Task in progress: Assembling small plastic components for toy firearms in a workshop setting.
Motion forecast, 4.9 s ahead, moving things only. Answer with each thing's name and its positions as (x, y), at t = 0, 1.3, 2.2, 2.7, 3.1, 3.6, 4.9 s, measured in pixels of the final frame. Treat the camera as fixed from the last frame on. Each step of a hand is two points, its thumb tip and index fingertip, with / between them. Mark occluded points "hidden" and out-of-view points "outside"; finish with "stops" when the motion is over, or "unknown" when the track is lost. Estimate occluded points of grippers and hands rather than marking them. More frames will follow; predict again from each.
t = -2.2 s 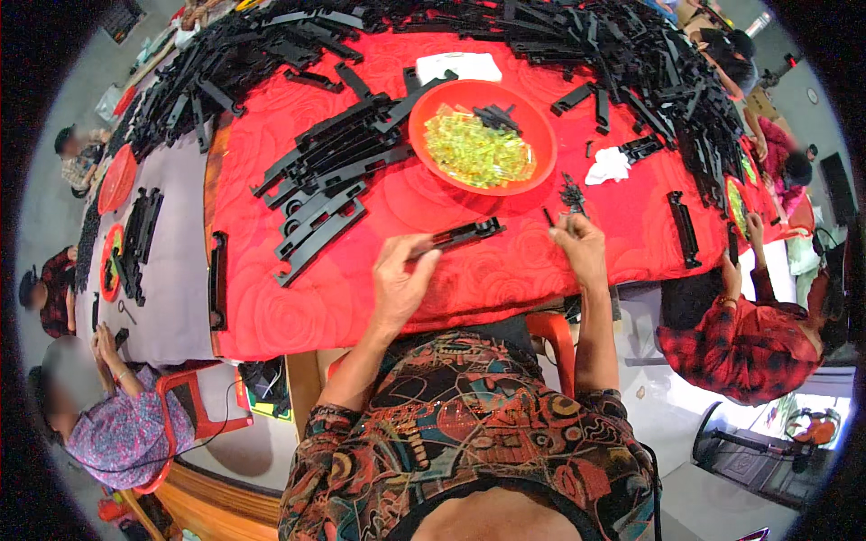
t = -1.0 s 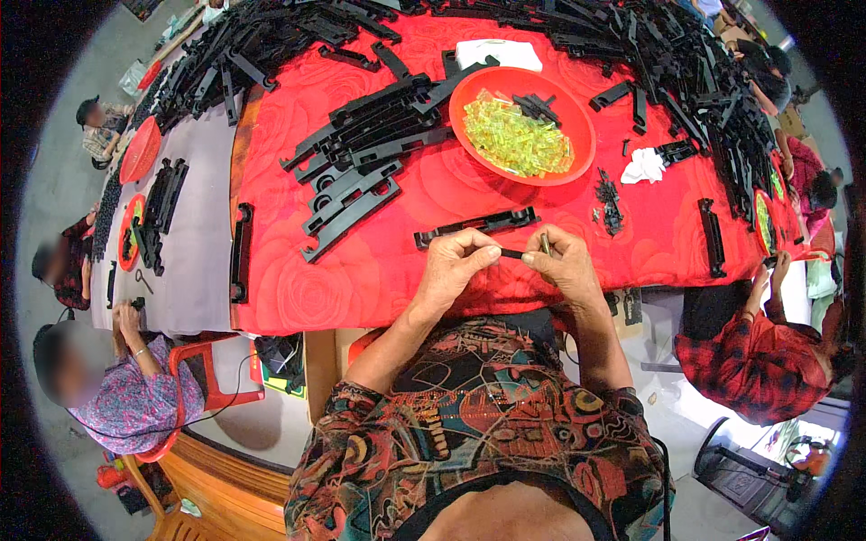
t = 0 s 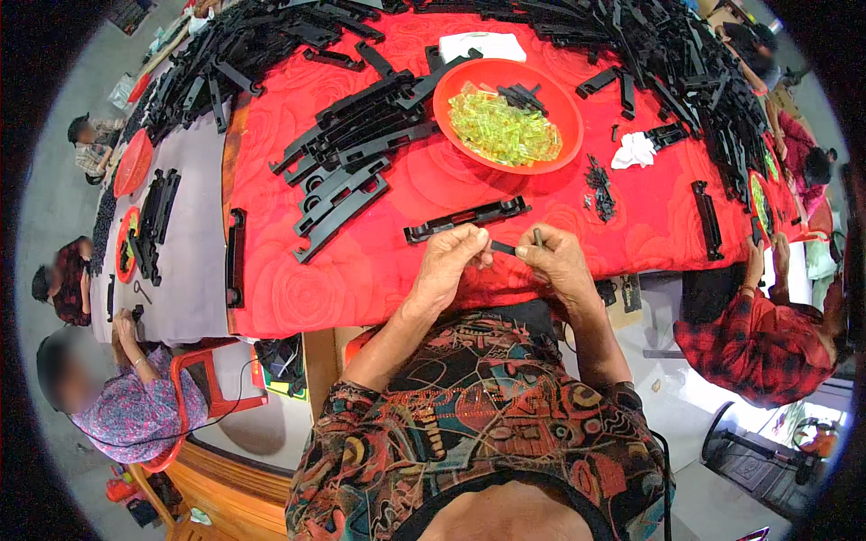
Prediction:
small flat black strip: (502, 248) (519, 264) (640, 209) (618, 195) (619, 198) (622, 188) hidden
small metal tool: (537, 238) (554, 245) hidden hidden hidden hidden hidden
left hand: (485, 233)/(488, 249) (504, 263)/(504, 268) (439, 235)/(438, 239) (409, 224)/(405, 226) (434, 240)/(418, 219) (432, 237)/(424, 217) (438, 237)/(427, 219)
right hand: (518, 249)/(527, 255) (531, 254)/(539, 259) (649, 206)/(647, 215) (625, 198)/(623, 202) (626, 200)/(625, 209) (629, 183)/(626, 189) (616, 184)/(615, 178)

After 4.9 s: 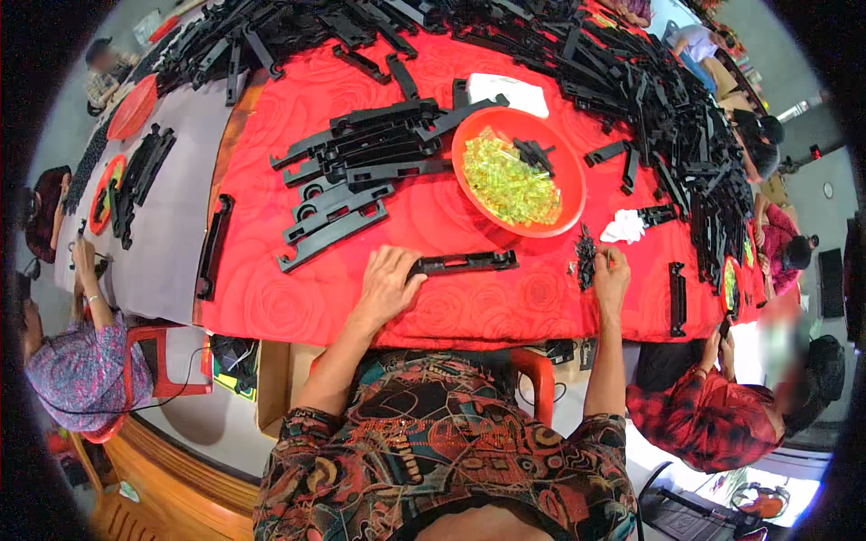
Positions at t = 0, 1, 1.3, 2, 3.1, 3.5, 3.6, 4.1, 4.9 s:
small metal tool: hidden hidden hidden (472, 285) (501, 267) (483, 260) (483, 261) (470, 274) hidden
small yellow translucent vial: hidden hidden hidden (459, 291) (465, 265) (456, 263) (457, 263) (458, 262) hidden
left hand: (423, 276)/(416, 256) (421, 278)/(419, 257) (425, 279)/(422, 257) (454, 300)/(450, 281) (440, 283)/(437, 268) (437, 281)/(444, 266) stops
right hand: (600, 255)/(600, 249) (518, 195)/(521, 187) (518, 196)/(521, 187) (468, 292)/(464, 286) (481, 263)/(489, 265) (468, 258)/(478, 257) (468, 258)/(477, 258) (466, 273)/(469, 260) (470, 279)/(468, 263)

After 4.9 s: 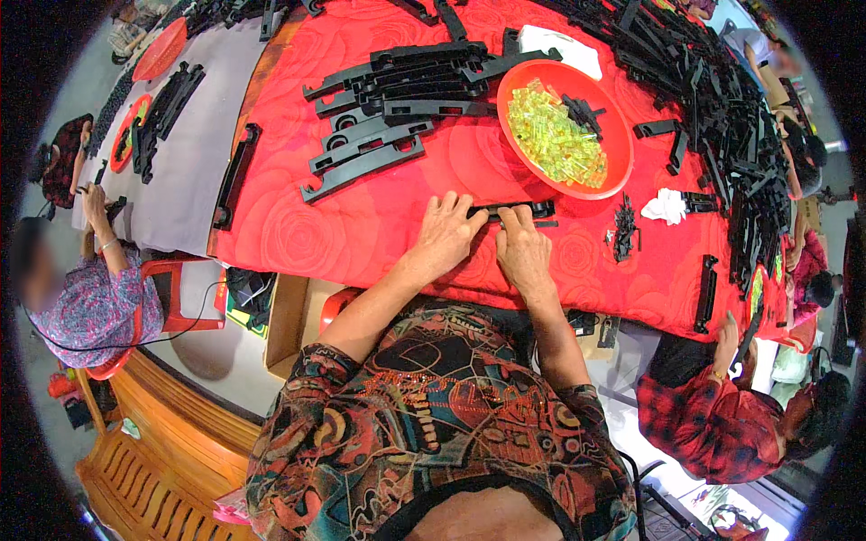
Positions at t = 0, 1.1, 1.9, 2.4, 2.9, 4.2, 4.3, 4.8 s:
long black plastic housing: (495, 212) (496, 234) stops
small flat black strip: (545, 225) (545, 225) (545, 225) (545, 225) hidden (510, 267) (505, 268) (497, 258)
small metal tool: hidden hidden (537, 245) (589, 227) hidden (535, 279) (535, 274) (533, 268)
left hand: (469, 226)/(480, 212) (473, 239)/(482, 230) (482, 236)/(483, 213) (402, 177)/(426, 191) (406, 176)/(427, 193) (488, 260)/(483, 265) (487, 262)/(480, 267) (484, 253)/(479, 259)
right hand: (504, 230)/(504, 213) (498, 253)/(499, 229) (530, 236)/(536, 218) (581, 216)/(580, 207) (544, 247)/(561, 245) (516, 274)/(518, 279) (513, 271)/(517, 277) (512, 265)/(516, 271)

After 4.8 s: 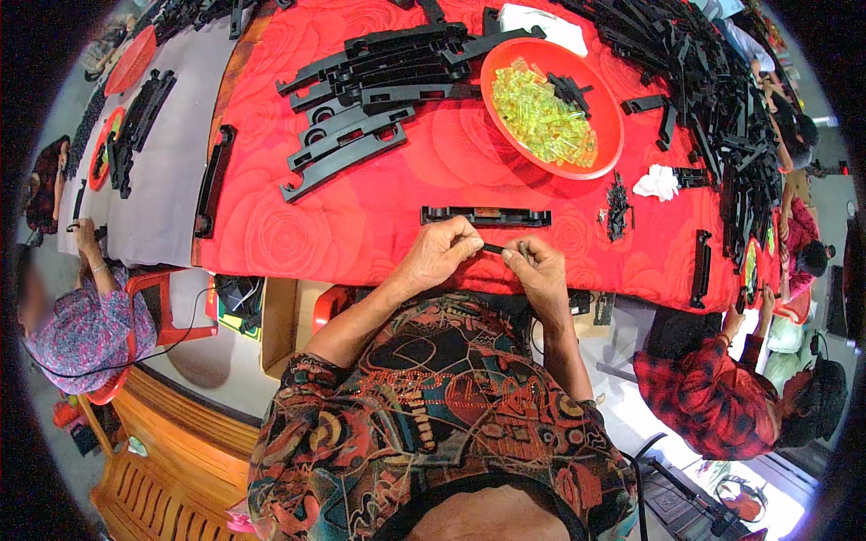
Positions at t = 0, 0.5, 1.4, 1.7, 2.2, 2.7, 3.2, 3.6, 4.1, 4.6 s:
small flat black strip: (492, 249) (503, 235) (484, 214) (481, 213) (479, 212) (478, 211) (477, 210) (474, 210) (478, 213) (478, 216)
small metal tool: (528, 253) (541, 240) (524, 213) (520, 211) (514, 208) (506, 208) (499, 210) (498, 208) (499, 212) (500, 217)
left hand: (477, 241)/(471, 247) (469, 229)/(462, 225) (445, 223)/(448, 215) (445, 224)/(449, 215) (461, 211)/(452, 197) (467, 212)/(458, 201) (469, 214)/(453, 204) (464, 211)/(456, 200) (452, 232)/(476, 214) (449, 230)/(476, 214)
right hand: (506, 251)/(510, 257) (519, 234)/(522, 244) (504, 210)/(521, 224) (499, 209)/(515, 221) (496, 207)/(510, 214) (494, 210)/(507, 213) (493, 210)/(503, 212) (493, 208)/(501, 209) (493, 212)/(503, 213) (494, 216)/(504, 219)

